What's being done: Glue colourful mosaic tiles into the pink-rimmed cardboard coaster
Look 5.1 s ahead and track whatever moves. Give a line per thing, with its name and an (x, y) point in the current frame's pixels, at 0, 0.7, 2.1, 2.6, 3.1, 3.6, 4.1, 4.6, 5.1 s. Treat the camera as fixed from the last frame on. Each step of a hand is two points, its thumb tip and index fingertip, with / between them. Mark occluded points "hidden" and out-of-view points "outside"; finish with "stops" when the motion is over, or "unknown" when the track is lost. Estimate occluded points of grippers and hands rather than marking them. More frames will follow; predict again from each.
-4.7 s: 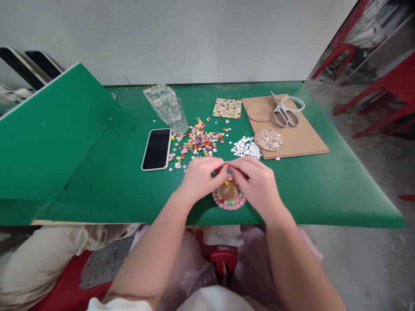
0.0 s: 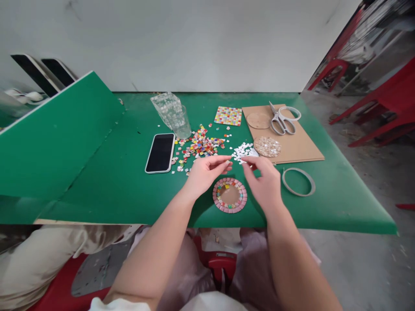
small yellow mosaic tile with white back: (242, 160) (232, 165) (234, 167) stops
left hand: (230, 164)/(232, 157) (233, 170)/(233, 161) (235, 173)/(236, 165) (236, 172)/(236, 166) (235, 173)/(237, 166) (233, 171)/(237, 166) (233, 171)/(237, 167) (233, 171)/(238, 166) (235, 171)/(236, 163)
right hand: (247, 164)/(242, 160) (238, 168)/(233, 169) (237, 169)/(235, 171) (238, 169)/(235, 171) (238, 169)/(235, 171) (238, 169)/(235, 171) (239, 169)/(235, 172) (239, 170)/(237, 172) (240, 168)/(236, 167)

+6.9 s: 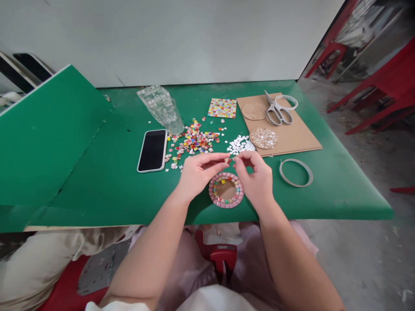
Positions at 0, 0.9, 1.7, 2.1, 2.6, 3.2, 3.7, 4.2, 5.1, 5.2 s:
small yellow mosaic tile with white back: (227, 161) (227, 161) (214, 152) (212, 152) (212, 153) (214, 154) stops
left hand: (229, 166)/(229, 156) (229, 164)/(228, 158) (216, 157)/(216, 149) (212, 155)/(213, 149) (213, 157)/(215, 150) (215, 157)/(217, 151) stops
right hand: (238, 160)/(235, 162) (232, 164)/(229, 166) (250, 153)/(245, 148) (285, 161)/(275, 149) (283, 166)/(273, 158) (282, 164)/(273, 157) (281, 161)/(272, 158) (284, 160)/(274, 157) (268, 148)/(262, 145) (268, 147)/(262, 146)

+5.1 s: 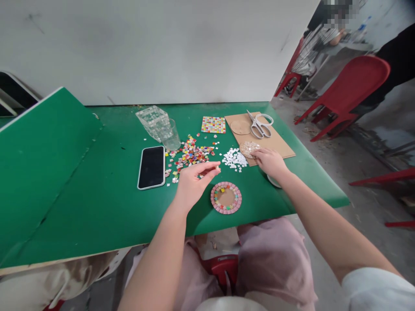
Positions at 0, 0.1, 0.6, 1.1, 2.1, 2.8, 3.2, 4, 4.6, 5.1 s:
small yellow mosaic tile with white back: (218, 167) (218, 167) (218, 167) (219, 167) (221, 169) (221, 169) (220, 169) (218, 165) (222, 166) (229, 172)
left hand: (219, 171)/(220, 164) (219, 171)/(220, 164) (219, 171)/(220, 164) (220, 171)/(221, 165) (222, 172)/(223, 167) (223, 173)/(223, 167) (222, 172)/(222, 167) (219, 169)/(219, 162) (224, 169)/(223, 163) (229, 175)/(231, 170)
right hand: (256, 157)/(251, 155) (256, 157)/(251, 156) (261, 154)/(252, 154) (262, 151)/(253, 151) (267, 168)/(260, 166) (267, 178)/(256, 171) (263, 183)/(253, 171) (240, 155)/(237, 155) (228, 166)/(225, 168) (232, 169)/(231, 174)

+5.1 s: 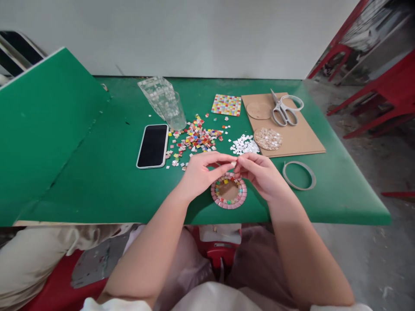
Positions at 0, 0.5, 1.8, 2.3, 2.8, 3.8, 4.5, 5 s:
pink-rimmed cardboard coaster: (229, 191) (229, 191) (232, 190) (231, 181) (230, 176) (229, 171) (229, 171) (232, 171)
small yellow mosaic tile with white back: (235, 163) (238, 164) (246, 161) (243, 163) (240, 161) (232, 161) (233, 161) (236, 161)
left hand: (234, 166)/(238, 160) (233, 167)/(241, 163) (228, 207)/(245, 169) (229, 194)/(243, 157) (228, 169)/(229, 151) (229, 162)/(228, 148) stops
right hand: (238, 159)/(236, 166) (239, 164)/(240, 163) (252, 157)/(254, 148) (246, 164)/(246, 155) (243, 163)/(244, 155) (238, 165)/(229, 164) (238, 165)/(231, 164) (239, 164)/(242, 155)

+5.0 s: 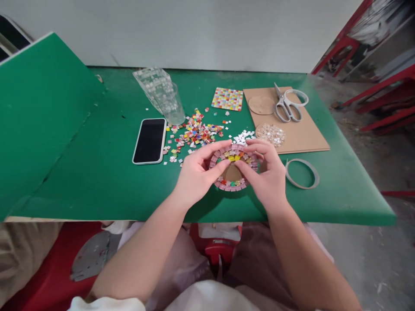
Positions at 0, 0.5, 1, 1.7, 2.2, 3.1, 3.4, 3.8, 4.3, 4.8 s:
right hand: (240, 161)/(244, 151) (241, 163)/(233, 160) (241, 164)/(242, 151) (240, 165)/(240, 152) (244, 164)/(245, 158) (241, 163)/(238, 158) (241, 162)/(238, 158) (240, 161)/(236, 158) (239, 161)/(234, 156) (239, 162)/(234, 154)

